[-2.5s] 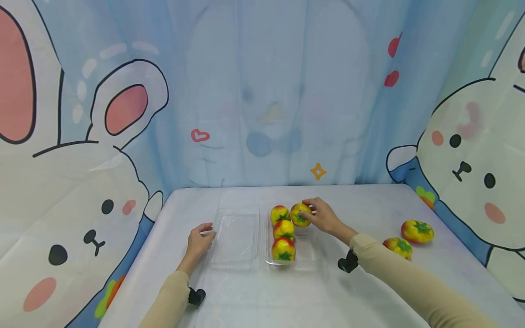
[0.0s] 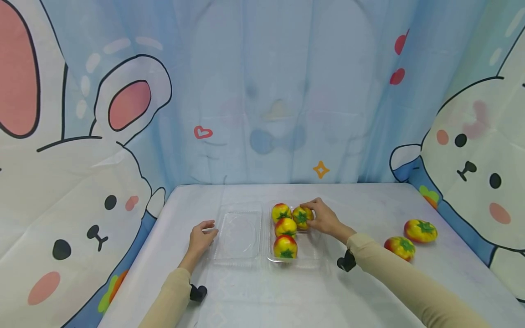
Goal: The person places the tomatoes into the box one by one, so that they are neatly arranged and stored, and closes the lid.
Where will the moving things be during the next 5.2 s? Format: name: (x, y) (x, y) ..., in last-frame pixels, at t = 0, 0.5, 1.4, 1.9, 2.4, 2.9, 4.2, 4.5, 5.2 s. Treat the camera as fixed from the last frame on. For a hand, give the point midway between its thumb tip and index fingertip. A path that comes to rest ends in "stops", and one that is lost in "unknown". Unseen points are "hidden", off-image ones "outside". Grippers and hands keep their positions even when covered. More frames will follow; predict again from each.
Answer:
yellow-red tomato: (420, 231) (420, 231) (420, 231) (420, 231) (420, 231) (420, 231) hidden (411, 229) (366, 210)
right hand: (317, 213) (315, 212) (313, 211) (315, 210) (317, 208) (351, 197) unknown

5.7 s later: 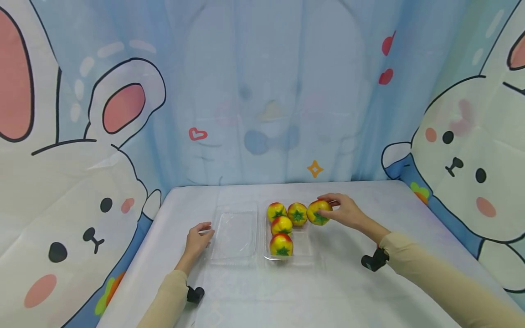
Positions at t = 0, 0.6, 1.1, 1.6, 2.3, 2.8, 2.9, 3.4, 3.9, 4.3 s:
yellow-red tomato: (319, 212) (303, 226) (301, 231) stops
right hand: (331, 204) (314, 218) (312, 224) (311, 224) (321, 213) (357, 205) (365, 208) (398, 228) (397, 231) (393, 232)

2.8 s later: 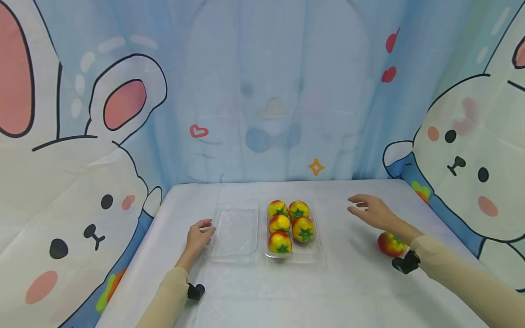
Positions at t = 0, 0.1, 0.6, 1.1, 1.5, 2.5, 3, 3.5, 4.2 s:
yellow-red tomato: (392, 243) (392, 243) (392, 243) (390, 244) (387, 245) (368, 236) (347, 225) (322, 222) (308, 234)
right hand: (358, 204) (367, 207) (399, 227) (398, 230) (394, 231) (376, 224) (357, 214) (334, 211) (319, 227)

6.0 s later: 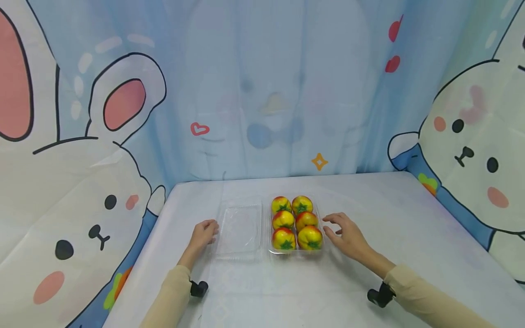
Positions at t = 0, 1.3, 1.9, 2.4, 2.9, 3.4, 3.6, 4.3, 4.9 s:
clear plastic box lid: (240, 230) (238, 224) (239, 218) (242, 212) (247, 208) (254, 205) (259, 204) (276, 202) (292, 209)
left hand: (232, 219) (228, 205) (230, 192) (236, 185) (242, 179) (251, 182) (257, 184) (274, 188) (288, 194)
right hand: (335, 223) (337, 225) (337, 225) (337, 225) (338, 225) (338, 225) (338, 226) (338, 226) (345, 228)

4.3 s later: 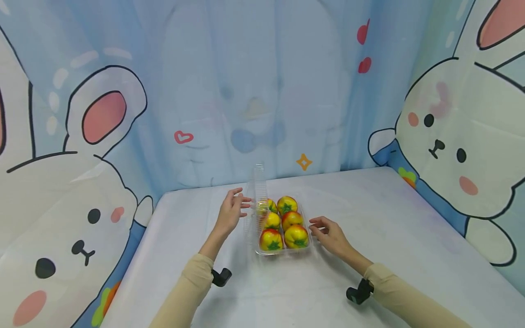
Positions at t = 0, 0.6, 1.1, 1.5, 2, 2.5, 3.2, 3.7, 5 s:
clear plastic box lid: (261, 204) (277, 209) (279, 214) (281, 215) (282, 219) stops
left hand: (258, 190) (272, 195) (280, 199) (285, 203) (288, 205) stops
right hand: (323, 223) (329, 224) (333, 224) (335, 224) (332, 212) (327, 190) (315, 183) (309, 186) (312, 193)

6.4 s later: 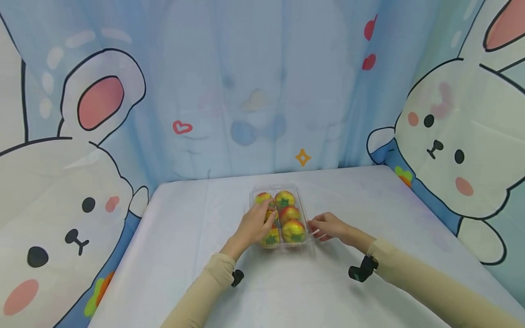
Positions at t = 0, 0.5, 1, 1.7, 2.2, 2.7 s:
right hand: (321, 224) (323, 234) (322, 240) stops

